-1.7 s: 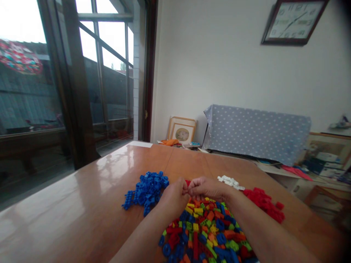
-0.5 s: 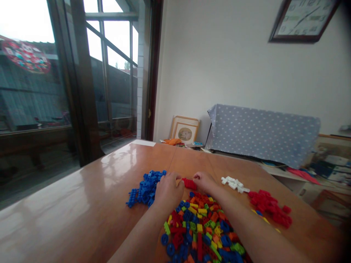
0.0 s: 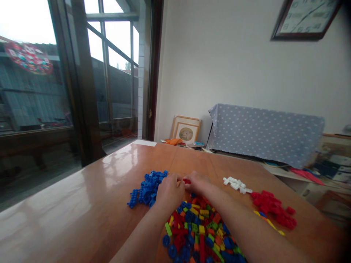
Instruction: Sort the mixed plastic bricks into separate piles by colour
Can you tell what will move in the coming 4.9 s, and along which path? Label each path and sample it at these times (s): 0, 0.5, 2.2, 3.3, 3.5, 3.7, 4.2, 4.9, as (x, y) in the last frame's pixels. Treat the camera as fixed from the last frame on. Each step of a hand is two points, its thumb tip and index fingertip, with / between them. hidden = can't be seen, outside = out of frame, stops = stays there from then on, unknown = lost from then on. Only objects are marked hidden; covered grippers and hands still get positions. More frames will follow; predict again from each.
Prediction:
red brick: (187, 181) (190, 181) (197, 182) stops
left hand: (181, 182)/(182, 183) (181, 184)/(184, 184) (193, 195)/(196, 194) outside/(224, 208) (229, 249)/(222, 218) (213, 220)/(215, 215) (217, 216)/(215, 209) (212, 226)/(216, 218)
right hand: (184, 187)/(185, 182) (189, 185)/(189, 182) (214, 196)/(207, 193) (225, 209)/(216, 202) (227, 205)/(219, 200) (231, 203)/(222, 198) (240, 194)/(228, 185) (237, 251)/(223, 221)

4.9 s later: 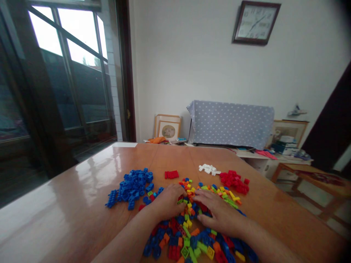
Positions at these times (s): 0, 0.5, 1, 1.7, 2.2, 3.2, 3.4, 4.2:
left hand: (184, 205)/(187, 199) (179, 193)/(185, 194) (174, 186)/(180, 184) (162, 176)/(166, 176) (161, 175)/(164, 175) (159, 175)/(163, 175) (159, 175)/(163, 175) (163, 177)/(166, 179)
right hand: (201, 219)/(192, 200) (209, 197)/(202, 194) (207, 203)/(198, 202) (193, 183)/(193, 183) (178, 172)/(180, 171) (170, 177)/(165, 177) unknown

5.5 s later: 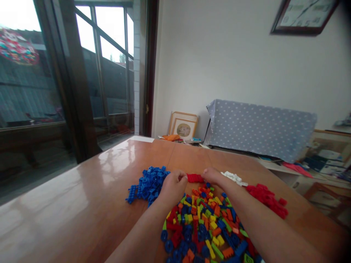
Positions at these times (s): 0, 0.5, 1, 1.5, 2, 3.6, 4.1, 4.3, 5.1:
red brick: (195, 223) (195, 223) (195, 223) (193, 226) (189, 176) (193, 178) stops
left hand: (185, 178)/(187, 182) (185, 178)/(187, 181) (184, 178)/(187, 181) (184, 177)/(186, 180) (181, 174)/(182, 177) (179, 172)/(180, 172) (177, 170)/(177, 170) stops
right hand: (202, 179)/(203, 177) (207, 183)/(210, 186) (207, 218)/(199, 218) (203, 232)/(198, 229) (191, 180)/(191, 182) (172, 202)/(173, 197) (191, 175)/(195, 179) (192, 174)/(195, 174) (186, 178)/(190, 178)

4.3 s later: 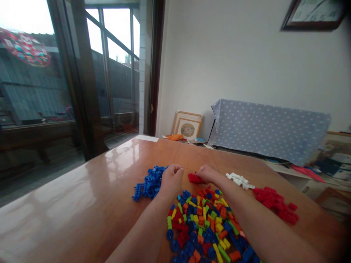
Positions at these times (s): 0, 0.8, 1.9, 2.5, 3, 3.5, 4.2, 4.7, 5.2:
red brick: hidden hidden (177, 217) (177, 217) (176, 212) (196, 175) stops
right hand: (197, 174)/(200, 174) (191, 178)/(195, 178) (181, 209)/(182, 207) (180, 208)/(183, 208) (183, 213)/(179, 209) (196, 171)/(196, 171) (194, 173)/(195, 172) (194, 176)/(193, 177) (181, 229)/(183, 227)

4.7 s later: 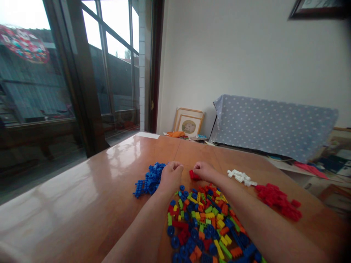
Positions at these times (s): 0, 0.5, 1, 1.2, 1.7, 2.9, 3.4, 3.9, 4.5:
red brick: (180, 224) (178, 222) (186, 195) (198, 171) (202, 176) (207, 175) stops
left hand: (183, 167)/(183, 169) (184, 167)/(184, 169) (183, 167)/(182, 168) (183, 166)/(182, 168) (183, 166)/(182, 168) (207, 192)/(206, 186) (209, 205)/(210, 191) (209, 194)/(209, 191) (238, 232)/(233, 206)
right hand: (195, 173)/(194, 174) (182, 225)/(184, 223) (190, 197)/(188, 199) (199, 172)/(199, 176) (197, 173)/(198, 173) (235, 204)/(229, 199) (236, 225)/(223, 199) (238, 213)/(227, 208) (268, 208)/(269, 212)

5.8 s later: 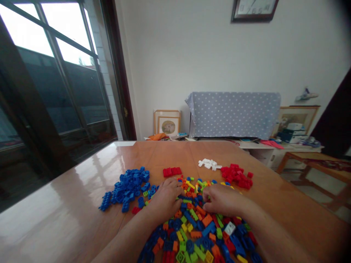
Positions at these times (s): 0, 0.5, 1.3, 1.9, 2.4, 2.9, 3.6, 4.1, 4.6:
blue brick: hidden hidden (176, 179) (188, 184) (181, 192) (180, 192) (177, 175) (172, 169) (172, 171)
left hand: (181, 202)/(186, 198) (176, 190)/(179, 189) (175, 182)/(178, 181) (178, 189)/(179, 188) (181, 194)/(180, 192) (180, 189)/(175, 187) (162, 172)/(162, 175) (150, 168)/(150, 169) (148, 168)/(148, 169)
right hand: (209, 208)/(209, 206) (201, 204)/(198, 203) (184, 197)/(187, 202) (190, 183)/(186, 182) (183, 193)/(183, 195) (183, 199)/(182, 193) (181, 180)/(182, 181) (174, 172)/(177, 174) (172, 170)/(178, 173)

